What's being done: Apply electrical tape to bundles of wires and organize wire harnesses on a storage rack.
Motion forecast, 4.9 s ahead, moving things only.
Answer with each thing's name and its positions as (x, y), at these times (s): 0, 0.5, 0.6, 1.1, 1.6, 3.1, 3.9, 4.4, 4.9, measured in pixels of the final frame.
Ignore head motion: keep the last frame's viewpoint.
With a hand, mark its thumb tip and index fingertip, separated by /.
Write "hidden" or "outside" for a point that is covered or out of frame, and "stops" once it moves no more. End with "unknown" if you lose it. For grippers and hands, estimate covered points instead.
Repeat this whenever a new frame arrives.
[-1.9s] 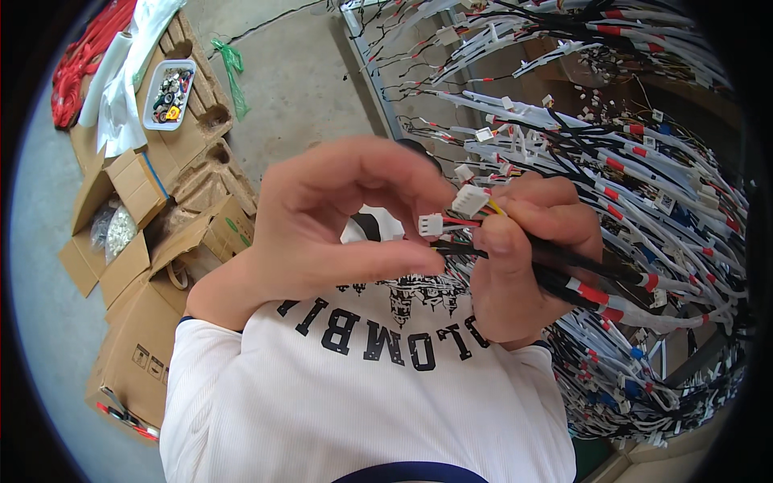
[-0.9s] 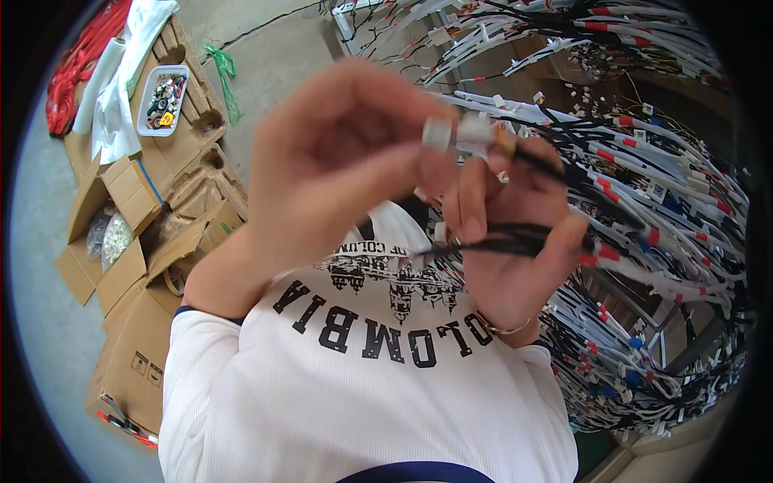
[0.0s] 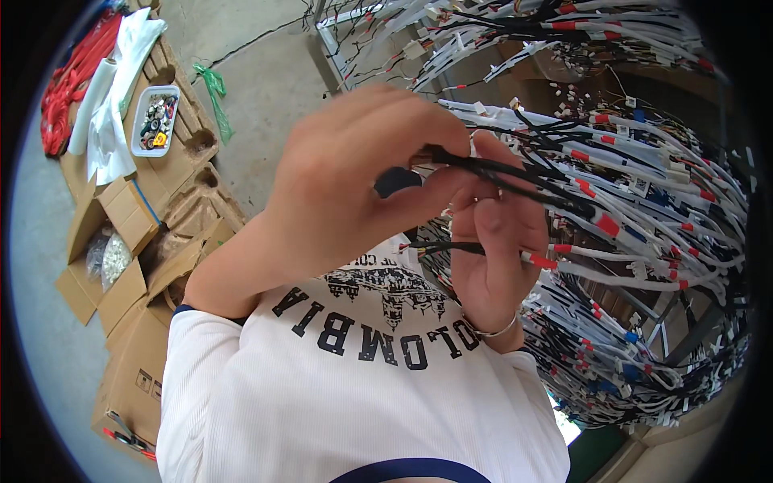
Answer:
black wire harness ends with white connectors: (543, 203) (501, 227) (496, 235) (492, 216) (484, 222) (492, 272) (499, 210) (504, 215) (503, 226)
left hand: (428, 182)/(450, 148) (357, 202)/(378, 161) (358, 207)/(380, 177) (379, 245)/(387, 191) (377, 252)/(386, 209) (349, 250)/(347, 237) (349, 200)/(350, 131) (395, 255)/(402, 196) (384, 254)/(398, 210)
right hand: (488, 216)/(493, 133) (429, 227)/(434, 181) (407, 228)/(414, 188) (425, 214)/(419, 207) (433, 231)/(419, 221) (384, 255)/(397, 230) (434, 226)/(446, 192) (441, 223)/(451, 207) (430, 243)/(450, 220)

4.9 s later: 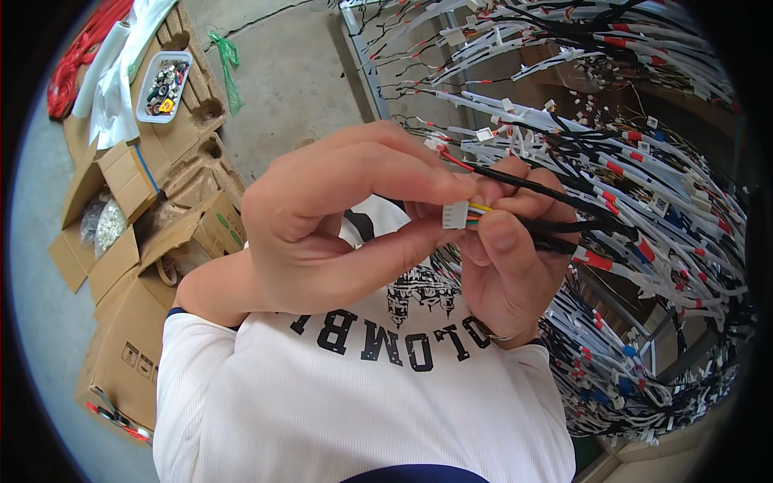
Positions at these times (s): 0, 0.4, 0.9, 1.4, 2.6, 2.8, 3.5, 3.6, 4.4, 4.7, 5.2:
black wire harness ends with white connectors: (558, 227) (559, 237) (538, 240) (468, 189) (502, 185) (504, 194) (521, 157) (527, 162) (523, 187) stops
left hand: (424, 241)/(456, 195) (417, 231)/(453, 193) (450, 110)/(463, 64) (380, 229)/(386, 195) (382, 237)/(369, 199) (378, 225)/(373, 196) (376, 134)/(371, 91) (385, 139)/(378, 98) (396, 240)/(397, 195) (401, 243)/(405, 198) (394, 234)/(403, 184)
right hand: (482, 235)/(503, 213) (466, 235)/(495, 212) (486, 195)/(449, 195) (439, 184)/(430, 176) (413, 222)/(414, 194) (410, 218)/(418, 189) (492, 193)/(439, 163) (472, 191)/(434, 162) (460, 215)/(458, 184) (475, 211)/(457, 179) (453, 208)/(459, 170)

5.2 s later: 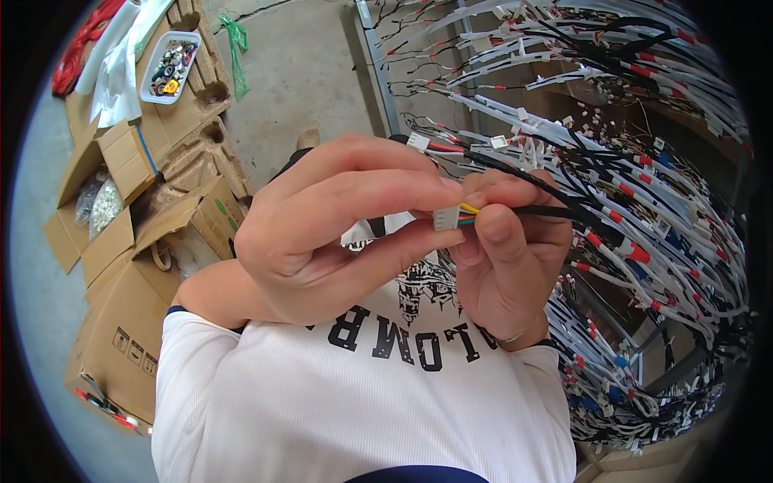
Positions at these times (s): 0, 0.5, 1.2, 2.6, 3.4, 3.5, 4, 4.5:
large bundle of white harnesses with red tape: (634, 193) (634, 193) (634, 193) (693, 209) (679, 262) (679, 269) (669, 287) (679, 290)
bunch of translucent-sleeved wire harnesses: hidden hidden hidden hidden hidden hidden (644, 221) (641, 205)
left hand: (423, 239)/(446, 193) (424, 239)/(441, 188) (653, 165)/(665, 127) (617, 158)/(624, 136) (551, 287)/(585, 257) (546, 265)/(574, 252) (589, 181)/(596, 173) (557, 176)/(570, 158)
right hand: (490, 221)/(496, 184) (482, 215)/(493, 180) (560, 282)/(575, 278) (554, 218)/(571, 208) (658, 272)/(685, 202) (658, 244)/(679, 211) (609, 224)/(644, 245) (636, 222)/(630, 216)

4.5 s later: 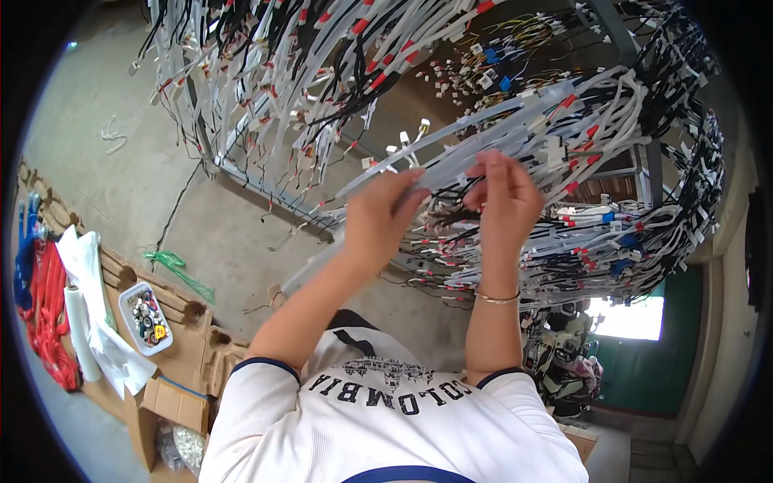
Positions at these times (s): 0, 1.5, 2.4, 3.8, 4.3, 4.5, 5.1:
large bundle of white harnesses with red tape: (574, 145) (525, 173) stops
bunch of translucent-sleeved wire harnesses: (483, 139) (416, 180) (386, 228) (385, 234) (467, 219) (479, 226) (419, 243)
left hand: (418, 192)/(413, 172) (325, 244)/(328, 225) (305, 287)/(315, 276) (321, 310)/(317, 296) (370, 184)/(359, 158) (367, 200)/(369, 188) (347, 277)/(357, 262)
right hand: (488, 158)/(486, 154) (476, 155)/(444, 132) (441, 174)/(419, 154) (438, 196)/(436, 163) (449, 207)/(459, 150) (460, 209)/(470, 165) (480, 181)/(455, 172)

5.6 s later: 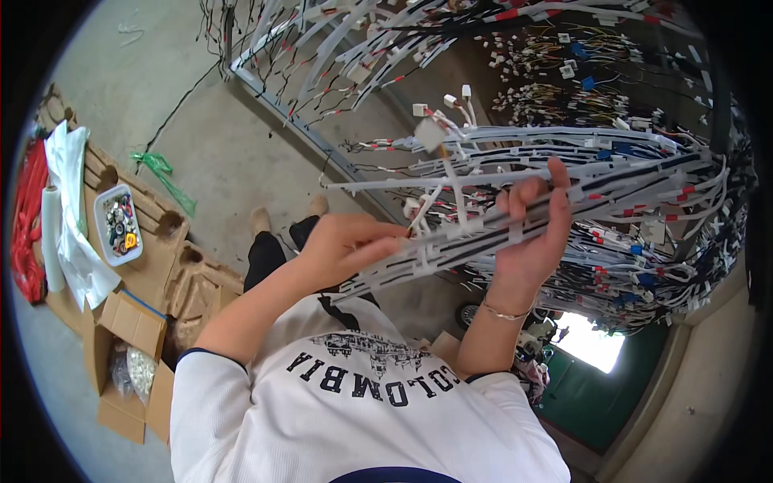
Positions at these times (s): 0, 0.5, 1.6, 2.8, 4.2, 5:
bunch of translucent-sleeved wire harnesses: (507, 223) (540, 246) (477, 253) (481, 232) (561, 240) (532, 250)
left hand: (387, 235)/(392, 220) (420, 157)/(429, 140) (329, 222)/(344, 215) (385, 213)/(389, 206) (381, 162)/(398, 136) (351, 211)/(357, 210)
right hand: (573, 197)/(548, 169) (546, 203)/(509, 171) (552, 178)/(517, 160) (553, 185)/(514, 157) (513, 232)/(433, 211) (509, 203)/(499, 126)

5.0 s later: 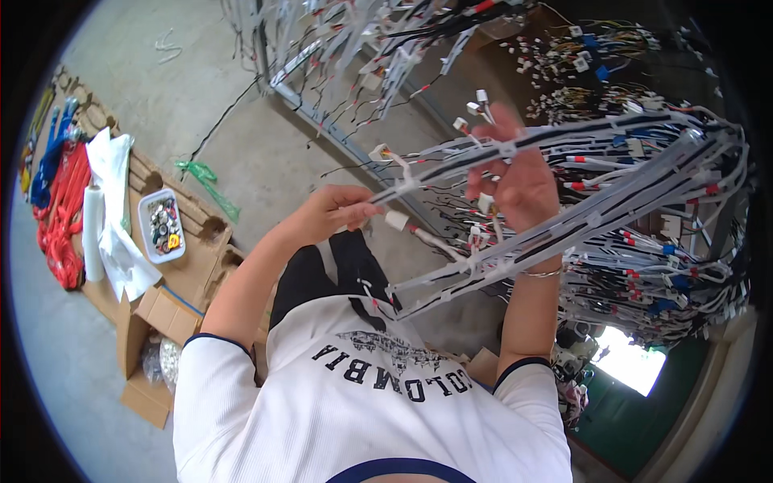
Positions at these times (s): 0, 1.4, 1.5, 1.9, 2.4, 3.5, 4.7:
bunch of translucent-sleeved wire harnesses: (543, 242) (526, 255) (521, 255) (520, 246) (524, 220) (600, 226) (610, 242)
left hand: (374, 211)/(381, 211) (359, 139)/(354, 147) (355, 129)/(358, 144) (393, 189)/(370, 157) (402, 230)/(395, 197) (528, 147)/(521, 132) (509, 184)/(511, 162)
right hand: (513, 190)/(505, 118) (547, 203)/(504, 180) (545, 203)/(502, 177) (542, 190)/(501, 162) (528, 169)/(506, 175) (570, 250)/(535, 108) (569, 268)/(508, 151)

